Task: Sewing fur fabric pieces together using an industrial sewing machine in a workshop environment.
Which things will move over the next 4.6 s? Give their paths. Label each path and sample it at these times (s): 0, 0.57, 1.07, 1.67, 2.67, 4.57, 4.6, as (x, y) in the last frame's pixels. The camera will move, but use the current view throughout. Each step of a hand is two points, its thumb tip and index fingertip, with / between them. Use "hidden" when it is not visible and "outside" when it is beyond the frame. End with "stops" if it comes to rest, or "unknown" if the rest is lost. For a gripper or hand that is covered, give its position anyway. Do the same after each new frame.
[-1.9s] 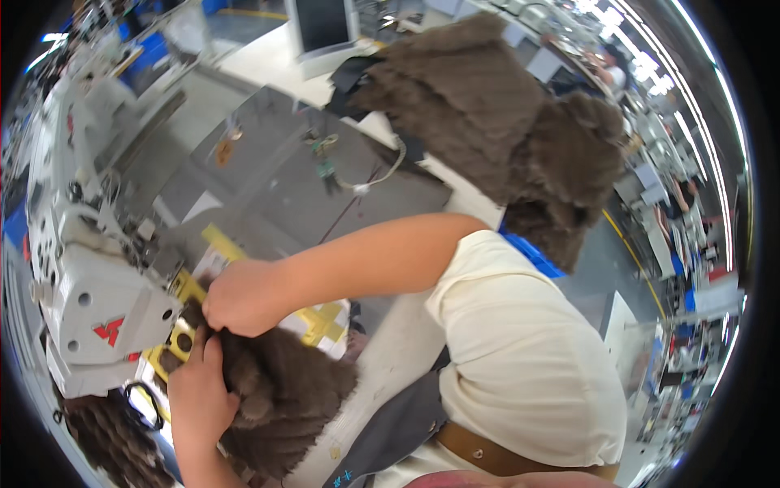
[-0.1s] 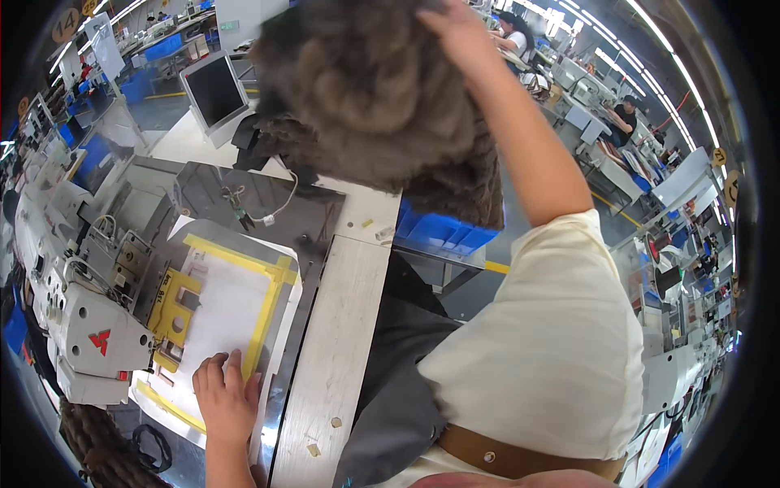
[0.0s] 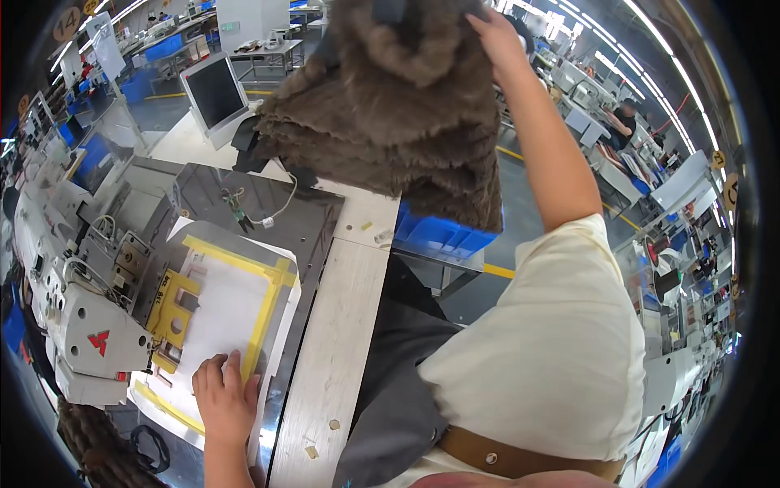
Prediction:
brown fur panel with braided handle: (412, 67) (439, 123) (433, 117) stops
chevron fur panel with black tabs: hidden hidden hidden outside outside outside (205, 485)
left hand: (252, 381)/(233, 355) (251, 379)/(232, 353) (259, 388)/(239, 370) outside outside unknown
right hand: (461, 17)/(454, 12) (480, 90)/(493, 95) (366, 115)/(370, 102) (295, 234)/(293, 230) (294, 239)/(294, 234) (252, 384)/(217, 370) (248, 400)/(206, 384)

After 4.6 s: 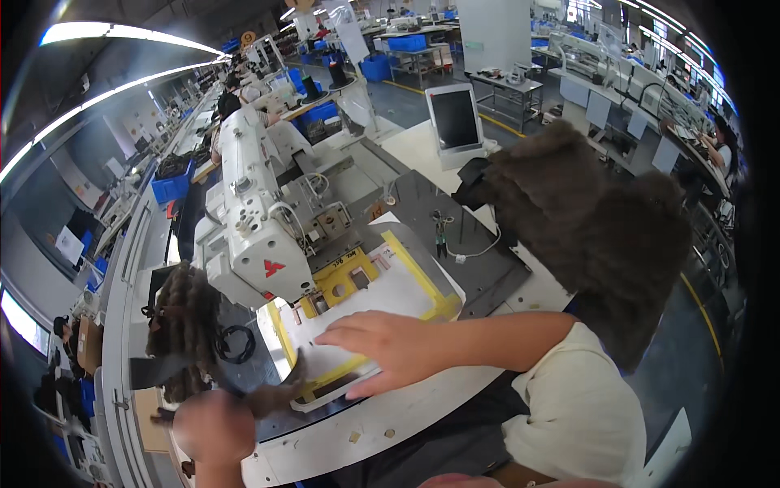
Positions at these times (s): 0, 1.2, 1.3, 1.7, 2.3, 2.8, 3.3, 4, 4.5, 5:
chevron fur panel with black tabs: (262, 398) (390, 368) (404, 374) (406, 384) (406, 371) (393, 356) (399, 366) (406, 361) (385, 354) (386, 345)
left hand: (234, 415)/(208, 399) (325, 362)/(305, 332) (340, 366)/(327, 337) (341, 341)/(336, 313) (304, 319)/(294, 307) (285, 314)/(273, 305) (331, 359)/(313, 345) (338, 352)/(314, 322) (316, 344)/(304, 329) (308, 327)/(300, 314)
right hand: (356, 376)/(337, 346) (400, 325)/(399, 296) (395, 328)/(395, 310) (375, 319)/(374, 315) (398, 269)/(414, 265) (400, 251)/(406, 229) (418, 303)/(417, 285) (423, 295)/(424, 291) (397, 294)/(396, 284) (393, 278)/(393, 272)

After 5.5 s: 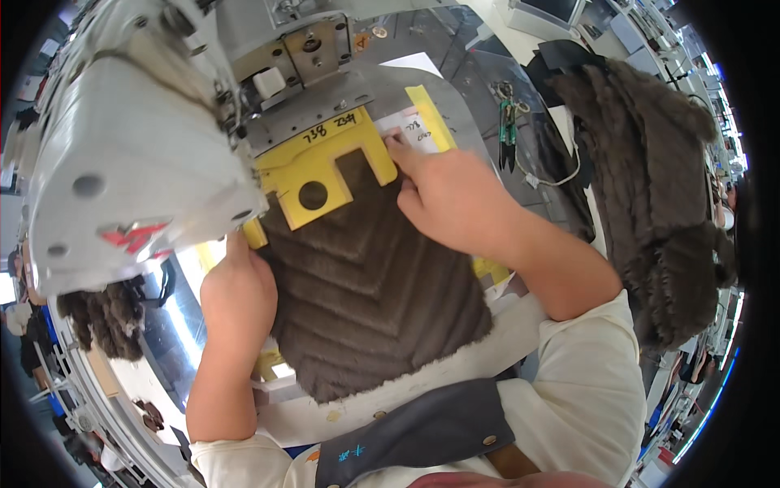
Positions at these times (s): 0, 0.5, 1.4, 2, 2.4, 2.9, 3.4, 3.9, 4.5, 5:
chevron fur panel with black tabs: (372, 287) (372, 287) (373, 272) (376, 267) (373, 266) (362, 254) (353, 258) (368, 302) stops
braided brown fur strap: hidden hidden hidden hidden hidden (95, 244) (115, 316) (196, 350) (342, 336) (383, 352)
left hand: (249, 255)/(238, 234) (249, 262)/(243, 253) (261, 251)/(245, 227) (269, 250)/(248, 224) (265, 251)/(249, 230) (109, 257)/(95, 261) (103, 310)/(108, 310) (277, 339)/(249, 286) (249, 400)/(224, 294) (348, 434)/(305, 357)
right hand: (409, 188)/(399, 147) (412, 187)/(397, 152) (422, 172)/(407, 144) (425, 166)/(412, 139) (423, 169)/(409, 139) (411, 173)/(396, 135) (400, 178)/(391, 145) (335, 392)/(287, 309) (394, 344)/(381, 290) (392, 367)/(393, 333)

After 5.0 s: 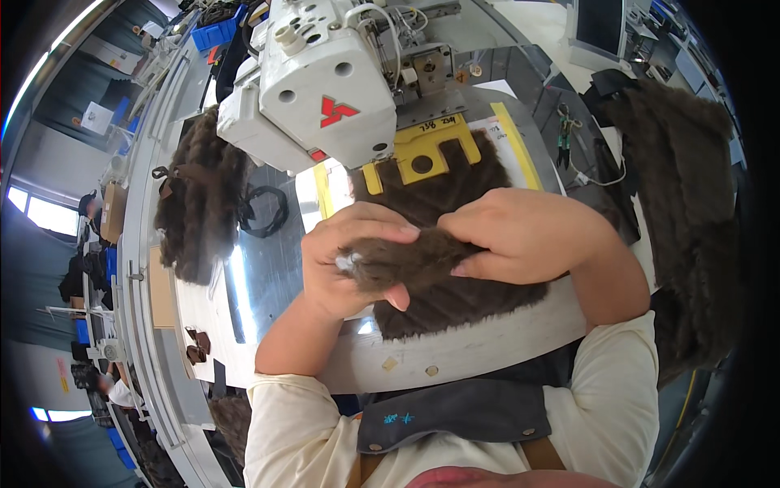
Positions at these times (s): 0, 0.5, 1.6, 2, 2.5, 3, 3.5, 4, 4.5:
braided brown fur strap: (457, 248) (462, 249) (514, 229) (522, 222) (474, 215) (464, 237) (463, 230) (449, 221) (449, 235)
left hand: (416, 309)/(404, 231) (425, 274)/(413, 236) (400, 252)/(413, 225) (410, 249)/(419, 223) (430, 227)/(437, 215) (430, 202)/(436, 200) (388, 220)/(401, 191) (381, 203)/(391, 191) (386, 204)/(387, 198)
right hand: (460, 276)/(465, 249) (444, 270)/(448, 249) (433, 258)/(446, 248) (437, 250)/(452, 241) (442, 234)/(437, 207) (419, 181)/(436, 183) (409, 173)/(414, 154) (398, 163)/(409, 146) (405, 158)/(427, 158)

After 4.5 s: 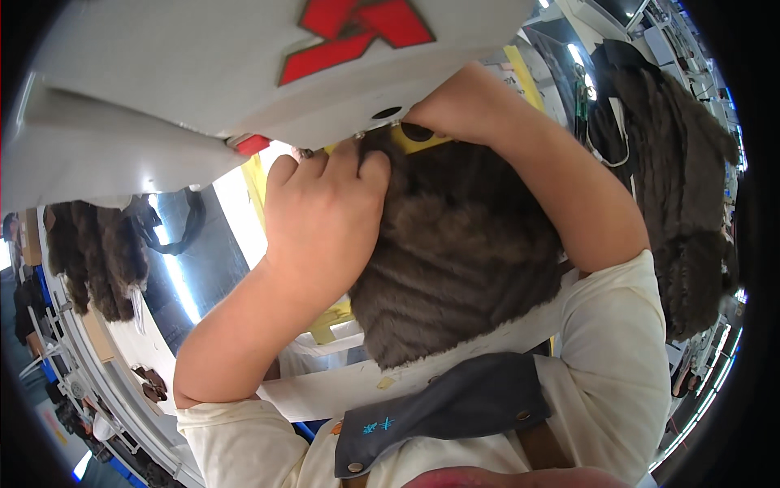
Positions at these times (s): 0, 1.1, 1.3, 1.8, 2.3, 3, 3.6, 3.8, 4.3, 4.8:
chevron fur panel with black tabs: (451, 266) (447, 267) (447, 264) (446, 266) (452, 266) (463, 271) (468, 257) (464, 248) (446, 250) (447, 256)
braided brown fur strap: (457, 229) (452, 222) (450, 222) (450, 223) (461, 220) (470, 229) (470, 213) (464, 200) (450, 197) (443, 203)
left hand: (359, 184)/(362, 177) (350, 183)/(362, 158) (350, 184)/(361, 157) (355, 187)/(359, 164) (370, 235)/(397, 172) (386, 249)/(396, 177) (400, 235)/(391, 153) (398, 224)/(383, 140) (389, 226)/(362, 141) (383, 235)/(343, 149)
right hand: (384, 109)/(412, 109) (440, 148)/(390, 142) (443, 149)/(400, 146) (438, 146)/(398, 144) (429, 137)/(403, 133) (432, 119)/(396, 122) (423, 103)/(395, 104) (425, 90)/(397, 96) (422, 90)/(383, 94) (429, 143)/(382, 140)

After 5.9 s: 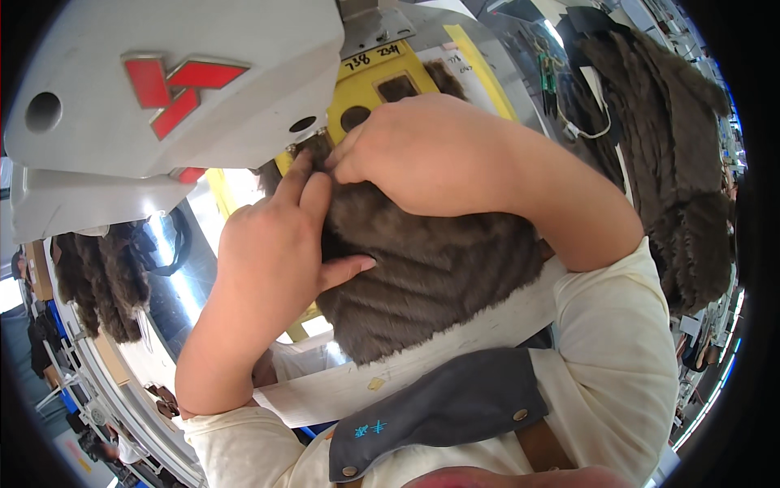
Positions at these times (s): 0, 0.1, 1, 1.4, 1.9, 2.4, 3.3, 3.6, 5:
chevron fur panel with black tabs: (417, 256) (420, 256) (412, 238) (425, 240) (351, 269) stops
braided brown fur strap: (408, 229) (411, 234) (410, 228) (458, 233) (370, 326) (359, 322) (321, 287) (326, 289) (359, 303)
left hand: (353, 261)/(314, 183) (354, 270)/(320, 190) (353, 264)/(313, 195) (360, 257)/(331, 173) (436, 354)/(413, 303) (361, 309)/(368, 301) (379, 262)/(383, 253) (412, 291)/(387, 270) (324, 216)/(328, 155)
right hand: (390, 171)/(359, 174) (396, 177)/(371, 181) (464, 259)/(465, 223) (544, 277)/(557, 253) (486, 328)/(482, 323) (477, 334)/(472, 291) (412, 302)/(394, 275) (450, 265)/(425, 274) (335, 128)/(351, 96)

